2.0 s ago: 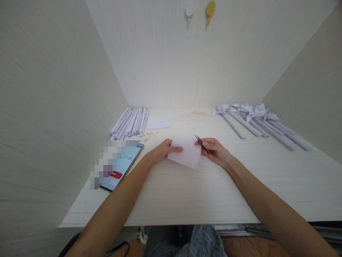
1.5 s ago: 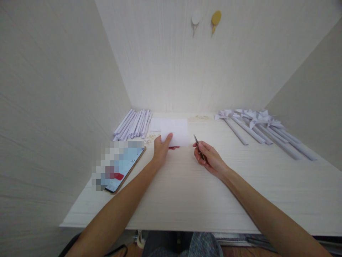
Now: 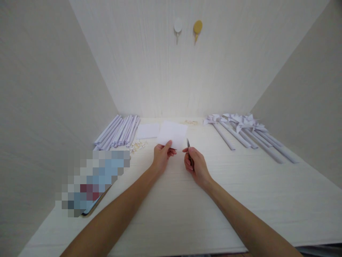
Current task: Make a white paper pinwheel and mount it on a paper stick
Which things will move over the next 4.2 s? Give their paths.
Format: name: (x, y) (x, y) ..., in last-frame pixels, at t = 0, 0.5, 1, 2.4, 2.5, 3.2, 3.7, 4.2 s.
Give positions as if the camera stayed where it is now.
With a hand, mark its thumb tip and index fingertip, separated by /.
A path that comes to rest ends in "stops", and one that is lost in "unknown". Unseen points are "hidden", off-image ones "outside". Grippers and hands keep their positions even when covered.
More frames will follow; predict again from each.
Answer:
small dark thread snips: (190, 152) (187, 153) (183, 158) (183, 157) (183, 157) (183, 156) (183, 156) (182, 153)
left hand: (174, 141)/(172, 148) (174, 136)/(174, 139) (172, 136)/(172, 139) (175, 137)/(174, 141) stops
right hand: (187, 148)/(184, 153) (185, 149)/(181, 154) (181, 152)/(179, 161) (181, 152)/(182, 163) stops

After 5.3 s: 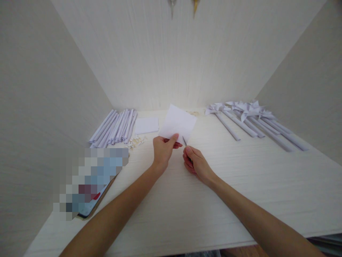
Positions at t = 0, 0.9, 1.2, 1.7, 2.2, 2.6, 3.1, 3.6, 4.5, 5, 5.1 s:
white paper square: (177, 124) (179, 127) (179, 128) (180, 126) (181, 126) (182, 126) (182, 127) stops
left hand: (179, 134)/(179, 141) (180, 136)/(180, 139) (180, 137)/(179, 138) (182, 136)/(181, 140) (182, 136)/(181, 140) (183, 137)/(182, 142) (184, 137)/(182, 142) (184, 138)/(183, 143) stops

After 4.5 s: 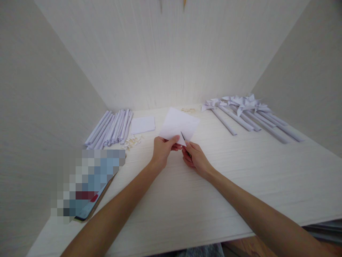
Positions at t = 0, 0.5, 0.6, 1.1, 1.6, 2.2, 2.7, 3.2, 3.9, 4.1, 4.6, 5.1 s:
white paper square: (179, 126) (179, 127) (179, 127) (179, 127) (179, 129) (161, 118) (169, 119) stops
left hand: (181, 137)/(180, 141) (181, 137)/(180, 141) (181, 137)/(180, 141) (181, 137)/(180, 141) (170, 129)/(167, 133) (168, 126)/(165, 133) (177, 131)/(175, 129) stops

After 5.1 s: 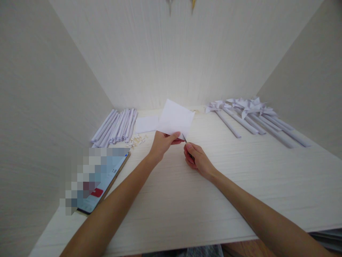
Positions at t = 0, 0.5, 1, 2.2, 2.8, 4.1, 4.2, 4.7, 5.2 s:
white paper square: (175, 119) (176, 119) (176, 119) (177, 120) (179, 122) (181, 123) stops

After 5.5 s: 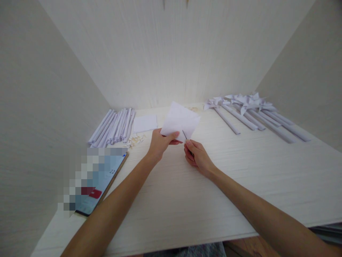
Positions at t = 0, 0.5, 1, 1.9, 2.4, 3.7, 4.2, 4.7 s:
white paper square: (180, 122) (181, 124) (182, 125) (182, 125) (182, 125) (164, 115) (175, 123) (179, 127)
small dark thread snips: (187, 139) (188, 140) (188, 140) (188, 139) (188, 140) (188, 139) (185, 141) (187, 148)
left hand: (181, 133)/(177, 132) (182, 134)/(178, 133) (183, 135)/(179, 134) (183, 135)/(179, 134) (183, 135)/(179, 134) (160, 115)/(157, 127) (166, 118)/(164, 135) (180, 136)/(171, 142)

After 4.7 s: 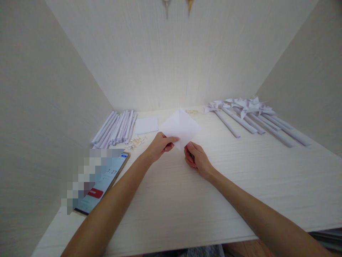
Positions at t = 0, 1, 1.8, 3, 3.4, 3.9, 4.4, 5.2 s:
white paper square: (180, 129) (174, 120) (174, 119) (175, 120) (175, 120) (175, 120) stops
small dark thread snips: (188, 150) (185, 144) (185, 142) stops
left hand: (181, 138)/(172, 144) (180, 130)/(179, 131) (180, 131)/(178, 129) stops

